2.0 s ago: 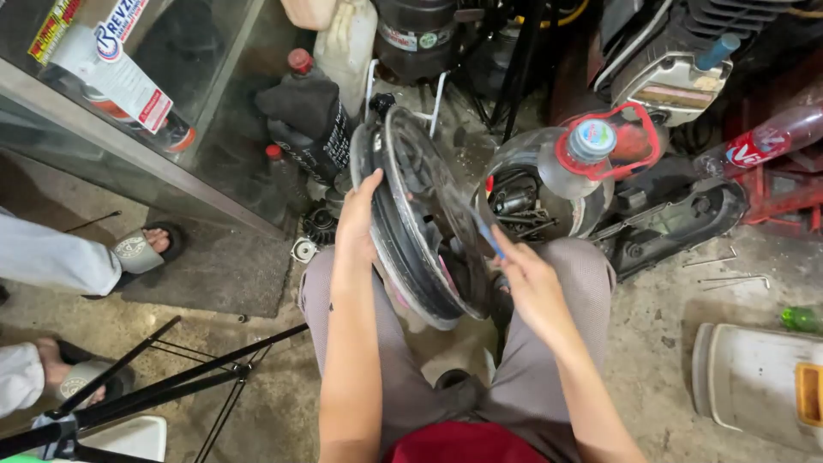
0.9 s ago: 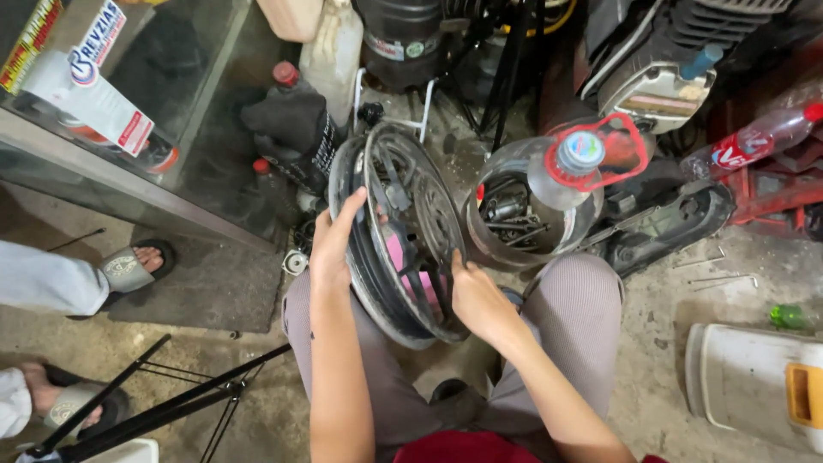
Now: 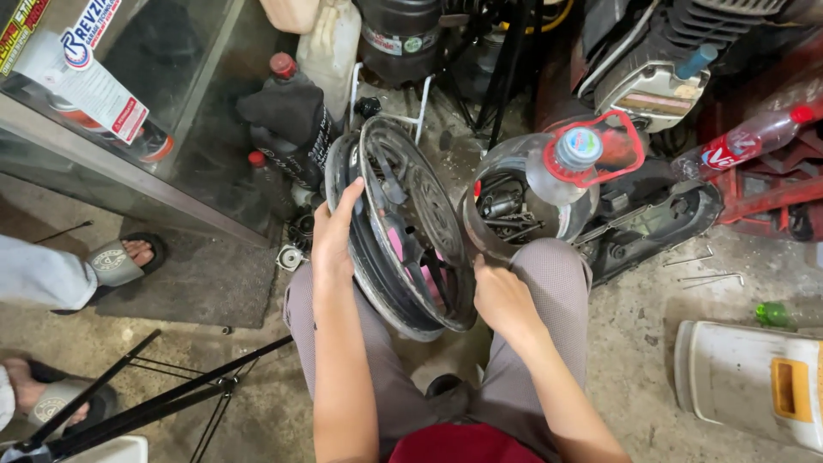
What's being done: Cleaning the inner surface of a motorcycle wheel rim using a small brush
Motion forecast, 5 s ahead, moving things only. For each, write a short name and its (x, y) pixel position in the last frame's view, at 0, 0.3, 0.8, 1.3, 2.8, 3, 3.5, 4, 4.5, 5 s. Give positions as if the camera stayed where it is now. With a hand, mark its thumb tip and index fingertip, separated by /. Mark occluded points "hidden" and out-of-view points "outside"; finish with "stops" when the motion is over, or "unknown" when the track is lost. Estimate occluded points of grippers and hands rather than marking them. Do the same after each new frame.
small blue-handled brush: (475, 261) (484, 288) (454, 238) (455, 234) (453, 270) (451, 264) (451, 266) (454, 263) stops
left hand: (360, 181)/(332, 202) (362, 179)/(326, 201) (371, 179)/(348, 198) (369, 182)/(341, 203) (370, 184)/(347, 203) (376, 180)/(351, 200) (377, 181)/(353, 199) (378, 180)/(352, 199) (378, 180)/(351, 199) (384, 176)/(352, 197)
right hand: (487, 286)/(479, 263) (512, 308)/(493, 272) (456, 249)/(452, 228) (462, 252)/(458, 226) (460, 287)/(457, 310) (463, 282)/(460, 307) (458, 283)/(461, 301) (463, 281)/(463, 299) (462, 279)/(459, 299) (459, 276)/(458, 288)

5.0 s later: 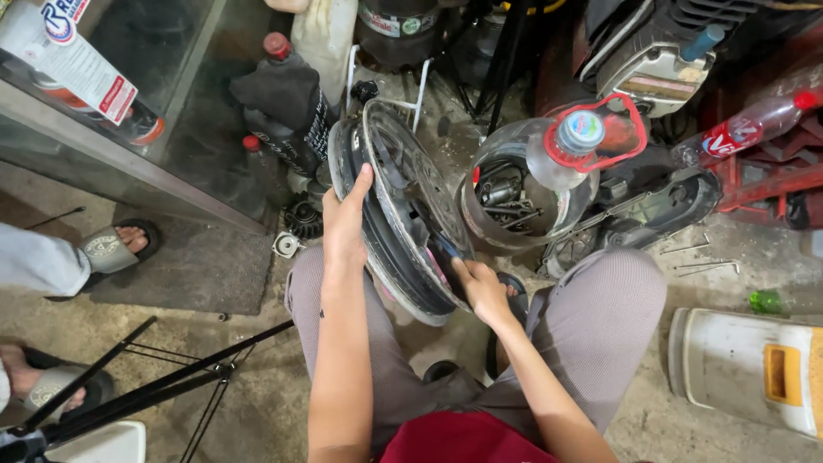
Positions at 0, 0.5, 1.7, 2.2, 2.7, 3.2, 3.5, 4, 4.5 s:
right hand: (455, 261)/(454, 274) (449, 259)/(447, 274) (454, 253)/(454, 267) (456, 261)/(456, 280) (453, 260)/(453, 278) (454, 263)/(454, 282) (464, 277)/(464, 298) (458, 274)/(457, 297) (469, 273)/(467, 298)

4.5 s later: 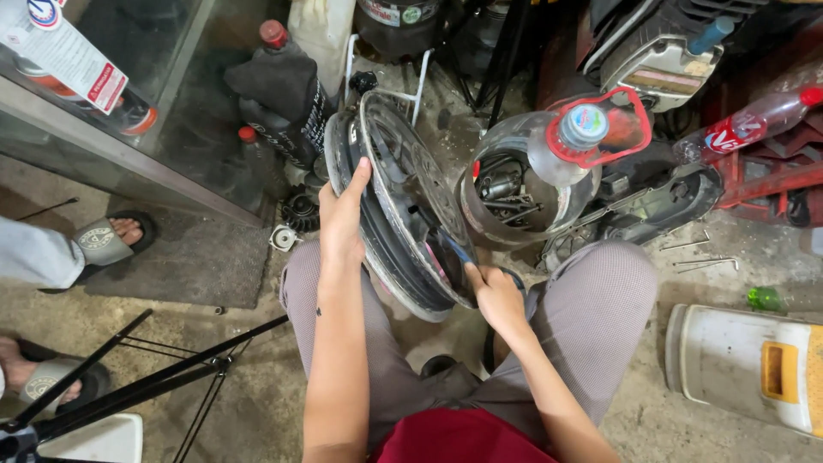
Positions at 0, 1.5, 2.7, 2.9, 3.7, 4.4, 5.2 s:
small blue-handled brush: (457, 250) (455, 250) (429, 228) (439, 236) (423, 217) (424, 209) (426, 220)
right hand: (469, 268)/(466, 294) (468, 271)/(470, 291) (436, 249)/(431, 266) (452, 246)/(448, 256) (451, 256)/(429, 224) (443, 247)/(439, 237) (449, 257)/(437, 235)

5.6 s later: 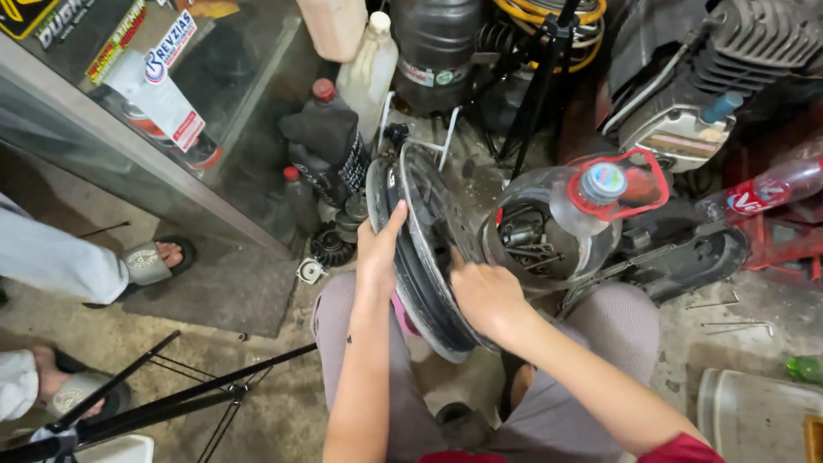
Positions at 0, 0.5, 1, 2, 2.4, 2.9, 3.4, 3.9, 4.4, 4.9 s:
right hand: (468, 284)/(458, 255) (468, 283)/(458, 255) (469, 293)/(455, 257) (466, 287)/(456, 258) (470, 284)/(456, 255) (467, 276)/(457, 257) (459, 221)/(462, 229) (445, 222)/(448, 224) (445, 223)/(450, 224) (433, 222)/(441, 220)

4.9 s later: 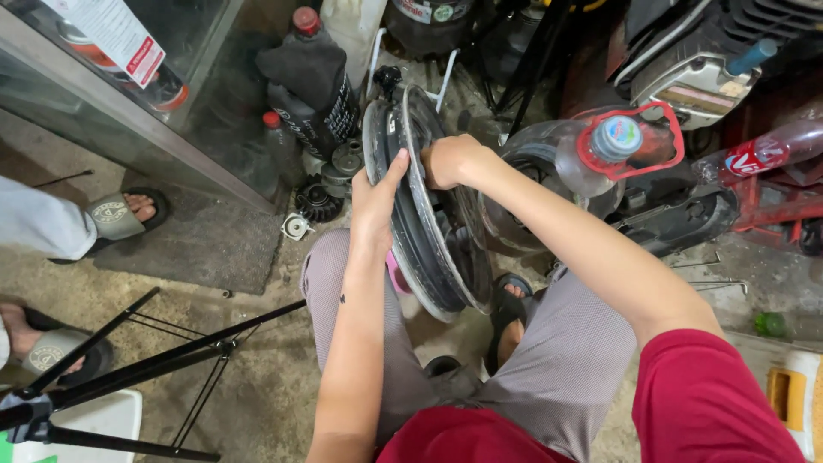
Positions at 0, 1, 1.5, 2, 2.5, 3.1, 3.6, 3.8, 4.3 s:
small blue-handled brush: hidden hidden (456, 217) (464, 239) (471, 247) (487, 260) (488, 259) (487, 254) (471, 227)
right hand: (434, 177)/(442, 175) (442, 187)/(445, 194) (477, 253)/(465, 216) (485, 280)/(470, 240) (499, 294)/(481, 254) (501, 287)/(495, 254) (499, 277)/(502, 293) (498, 273)/(502, 293) (478, 238)/(485, 263)

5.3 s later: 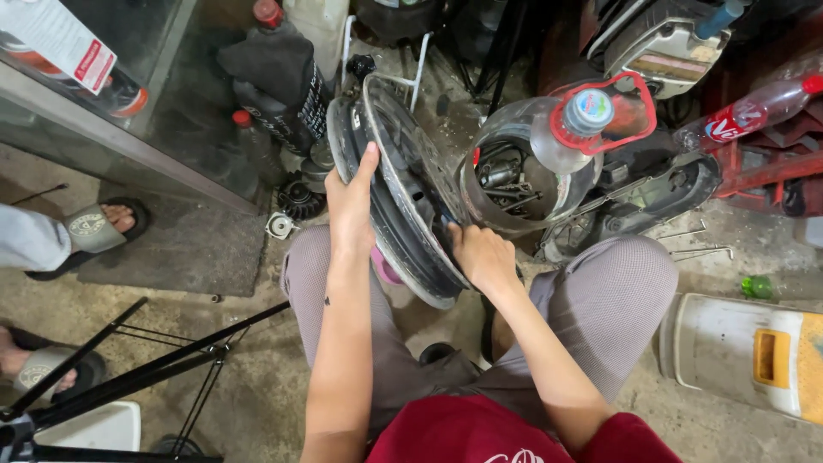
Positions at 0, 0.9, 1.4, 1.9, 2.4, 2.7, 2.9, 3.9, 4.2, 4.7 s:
small blue-handled brush: (447, 223) (465, 237) (464, 238) (454, 226) (459, 227) (462, 237) (465, 238) (457, 236) stops
left hand: (379, 134)/(355, 151) (373, 143)/(347, 161) (369, 144)/(350, 162) (372, 147)/(360, 162) (381, 131)/(359, 149) (380, 130)/(351, 149) (383, 134)/(355, 152) (368, 143)/(367, 153) stops
right hand: (451, 225)/(466, 247) (476, 253)/(492, 278) (471, 254)/(488, 278) (459, 231)/(467, 257) (460, 236)/(473, 262) (469, 251)/(478, 273) (472, 253)/(485, 277) (463, 253)/(476, 275) (461, 233)/(474, 256) (465, 239)/(477, 264)

